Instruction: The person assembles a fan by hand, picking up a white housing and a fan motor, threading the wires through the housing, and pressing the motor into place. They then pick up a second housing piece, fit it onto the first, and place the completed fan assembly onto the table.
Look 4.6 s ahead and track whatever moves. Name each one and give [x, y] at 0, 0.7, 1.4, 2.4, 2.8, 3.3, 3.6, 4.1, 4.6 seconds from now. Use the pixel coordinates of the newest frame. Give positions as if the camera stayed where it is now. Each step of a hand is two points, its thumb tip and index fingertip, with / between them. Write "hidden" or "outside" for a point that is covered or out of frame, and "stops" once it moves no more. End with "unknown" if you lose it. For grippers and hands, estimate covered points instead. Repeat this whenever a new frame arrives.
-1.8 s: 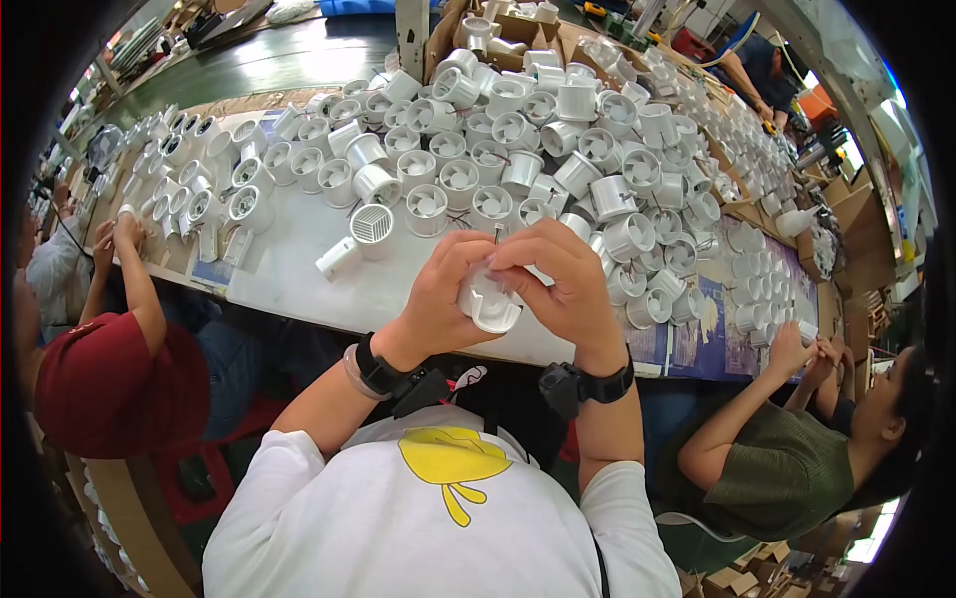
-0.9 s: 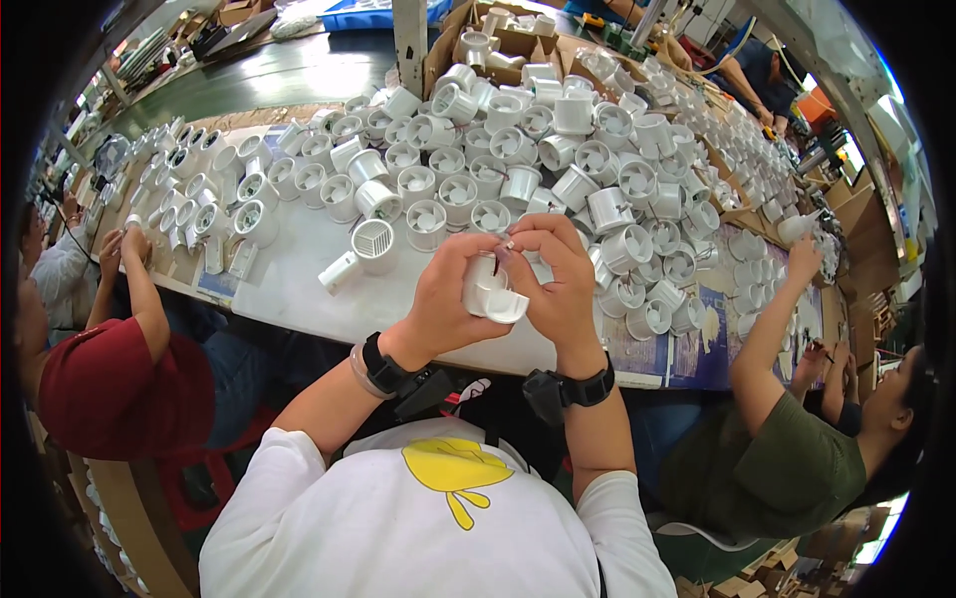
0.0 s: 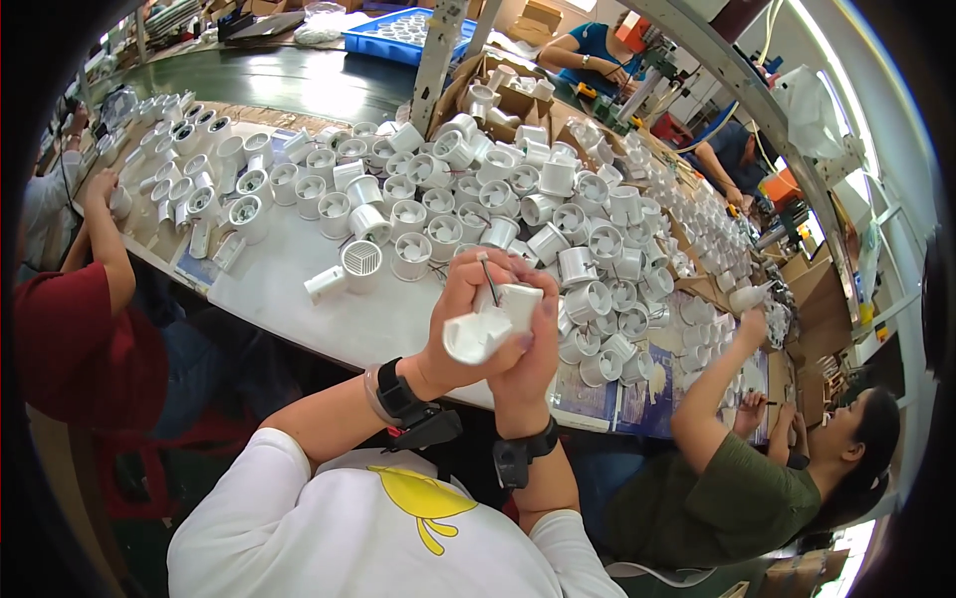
white handheld fan housing with motor and wires: [508, 309] [497, 298] [488, 279] [483, 283] [513, 286] [495, 300] [506, 305] [486, 314] [478, 327]
left hand: [530, 336]/[505, 282] [494, 295]/[487, 249] [457, 251]/[478, 231] [486, 271]/[490, 247] [508, 318]/[498, 244] [482, 329]/[502, 263] [484, 331]/[498, 264] [468, 295]/[484, 276] [483, 313]/[486, 295]
right hand: [538, 300]/[529, 284] [530, 295]/[519, 268] [527, 260]/[500, 242] [538, 266]/[506, 243] [579, 267]/[545, 243] [476, 345]/[520, 264] [478, 356]/[531, 263] [500, 311]/[509, 268] [513, 315]/[509, 296]

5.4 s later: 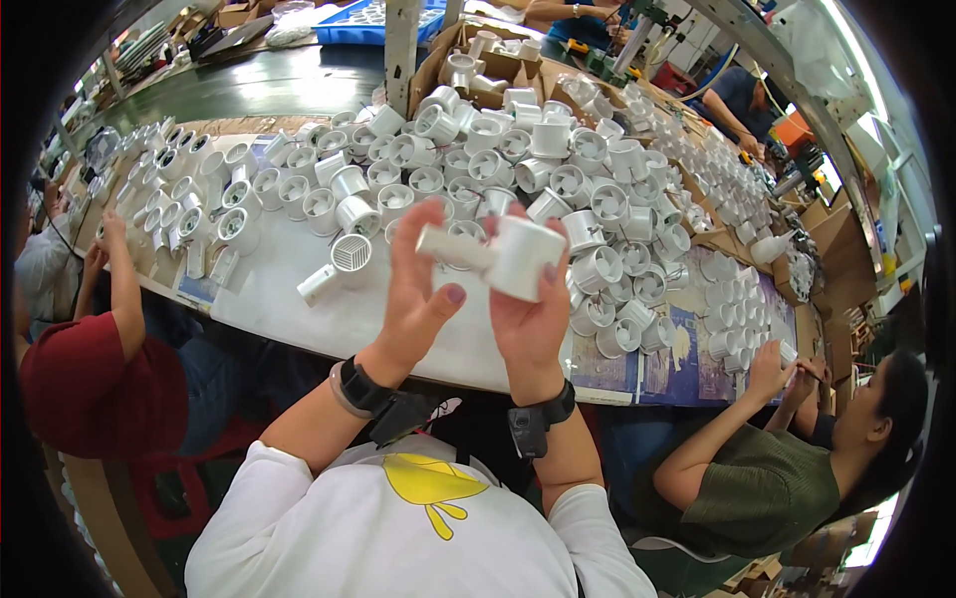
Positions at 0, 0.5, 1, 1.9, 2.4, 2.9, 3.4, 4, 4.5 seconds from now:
white handheld fan housing with motor and wires: [523, 259] [478, 291] [501, 290] [499, 307] [519, 301] [503, 276] [515, 298] [467, 272] [448, 252]
left hand: [461, 275]/[430, 214] [482, 294]/[471, 253] [524, 321]/[497, 245] [485, 305]/[484, 274] [519, 338]/[496, 266] [501, 316]/[479, 233] [503, 294]/[503, 256] [420, 239]/[457, 243] [365, 244]/[401, 217]
right hand: [534, 265]/[545, 216] [498, 291]/[494, 259] [546, 261]/[521, 259] [545, 255]/[516, 268] [554, 253]/[533, 261] [554, 280]/[512, 228] [566, 276]/[522, 236] [435, 286]/[473, 239] [453, 272]/[445, 221]

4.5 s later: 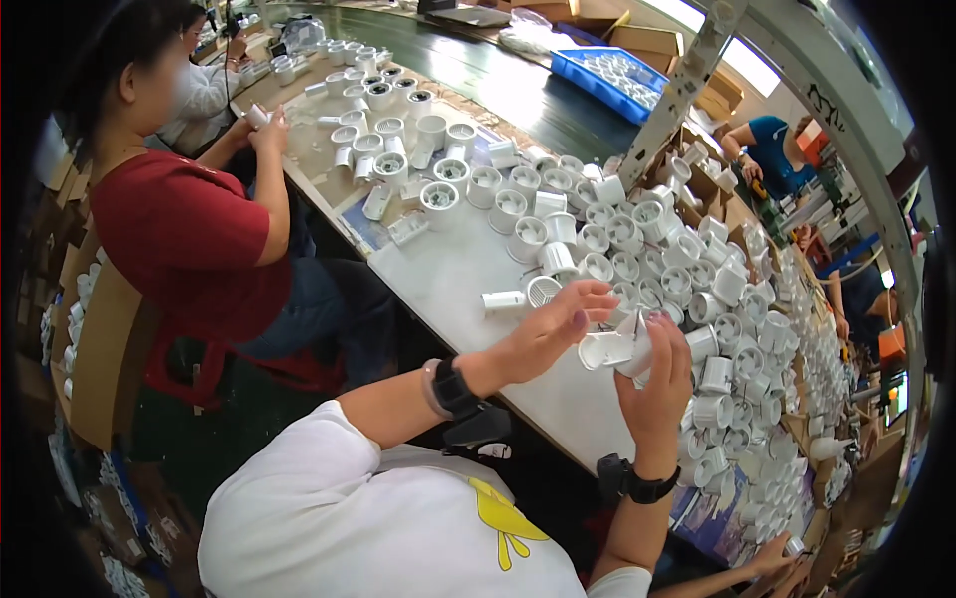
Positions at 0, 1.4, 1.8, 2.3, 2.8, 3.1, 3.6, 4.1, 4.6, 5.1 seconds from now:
white handheld fan housing with motor and wires: [635, 347] [457, 230] stops
white fan housing with grille and handle: [544, 293] [544, 293] [545, 296] [606, 281] [637, 314] [629, 320] [635, 342] [616, 337] [599, 336] [608, 348]
white cylindrical fan motor with wires: [591, 308] [591, 308] [582, 330] [685, 333] [674, 362] [657, 373] [640, 406] [624, 403] [619, 406] hidden
left hand: [588, 308]/[611, 296] [500, 295]/[502, 246] [532, 319]/[529, 278] [609, 322]/[612, 298] [637, 364]/[643, 332] [625, 365]/[634, 337] [619, 386]/[633, 351] [597, 366]/[611, 330] [584, 361]/[590, 332] [588, 368]/[602, 334]
right hand: [621, 362]/[649, 323] [593, 327]/[605, 293] [582, 340]/[592, 309] [702, 339]/[689, 314] [681, 365]/[679, 340] [666, 379]/[666, 350] [641, 407]/[644, 353] [604, 399]/[611, 386] [610, 391]/[617, 383] [613, 387]/[620, 378]

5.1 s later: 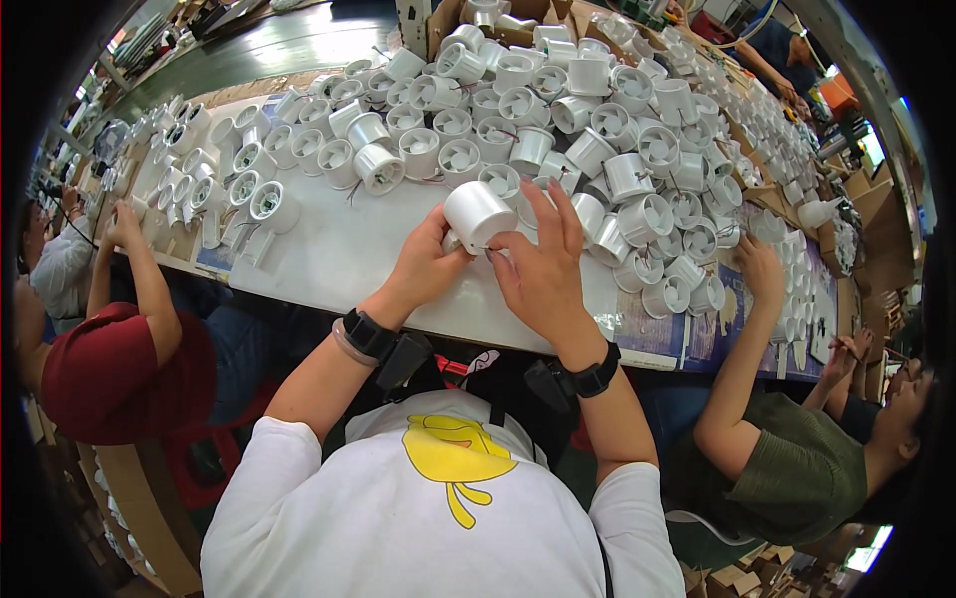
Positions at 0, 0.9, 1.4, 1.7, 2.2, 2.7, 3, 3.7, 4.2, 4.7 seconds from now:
right hand: [502, 253]/[500, 241] [484, 259]/[485, 246] [487, 252]/[486, 242] [482, 249]/[483, 240] [483, 250]/[480, 237] [485, 245]/[481, 232] [489, 240]/[486, 221] [499, 249]/[491, 234] [495, 259]/[495, 237] [494, 251]/[495, 236]

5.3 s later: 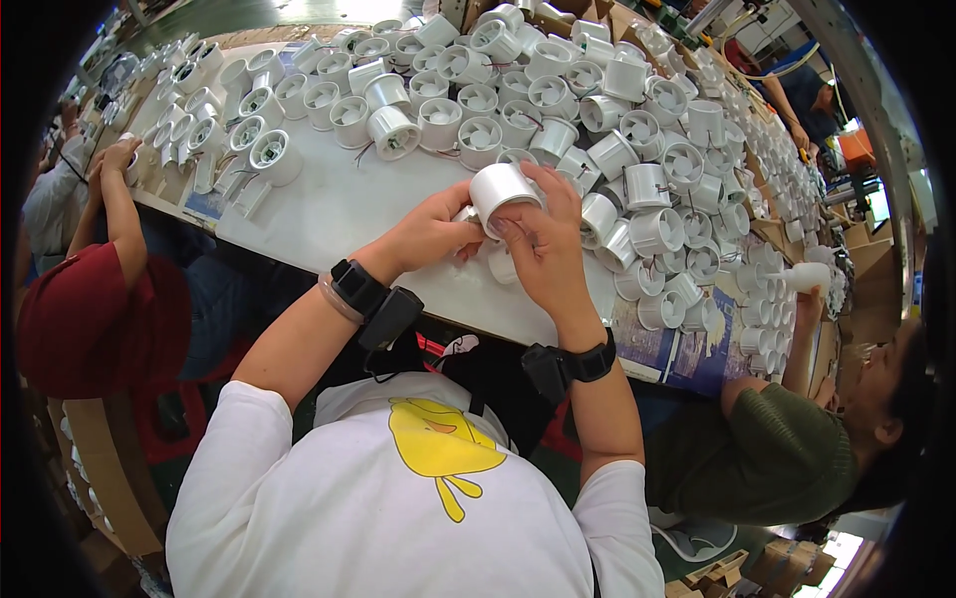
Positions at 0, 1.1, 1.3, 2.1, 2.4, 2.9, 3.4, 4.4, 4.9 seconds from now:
right hand: [504, 224]/[501, 212] [511, 237]/[502, 224] [513, 239]/[506, 224] [509, 240]/[506, 229] [525, 238]/[525, 223] [524, 235]/[522, 222] [525, 237]/[520, 225] [517, 244]/[510, 223] [518, 237]/[518, 221]

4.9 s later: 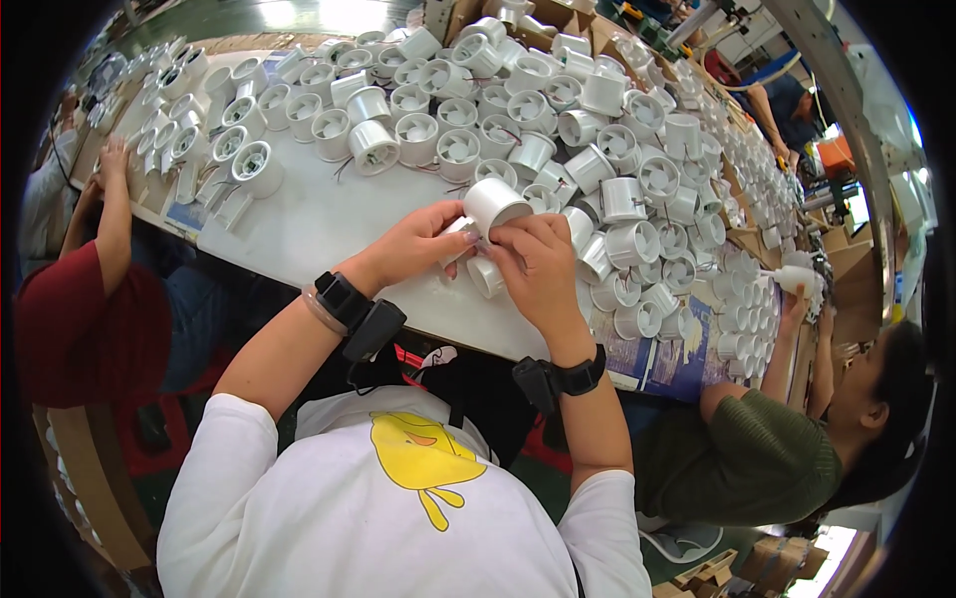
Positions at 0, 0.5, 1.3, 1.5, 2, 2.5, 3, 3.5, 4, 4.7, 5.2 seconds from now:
white fan housing with grille and handle: [497, 209] [498, 203] [494, 210] [493, 208] [497, 204] [497, 205] [492, 194] [485, 173] [490, 218] [506, 238] [509, 226]
white cylindrical fan motor with wires: [485, 274] [485, 274] [485, 274] [485, 274] [485, 274] [485, 274] [485, 274] [504, 250] [527, 229] [534, 230] [531, 223]
left hand: [474, 238]/[484, 218] [476, 233]/[485, 207] [467, 236]/[483, 209] [472, 230]/[483, 213] [468, 233]/[487, 203] [469, 235]/[484, 208] [465, 223]/[476, 202] [459, 207]/[472, 181] [467, 231]/[480, 235] [483, 247]/[492, 247] [477, 253]/[472, 230]
right hand: [494, 250]/[495, 234] [497, 248]/[498, 235] [496, 253]/[494, 241] [494, 251]/[492, 240] [495, 246]/[491, 235] [494, 250]/[492, 236] [500, 242]/[501, 212] [505, 247]/[497, 214] [515, 252]/[501, 190] [519, 271]/[502, 198] [509, 261]/[507, 185]

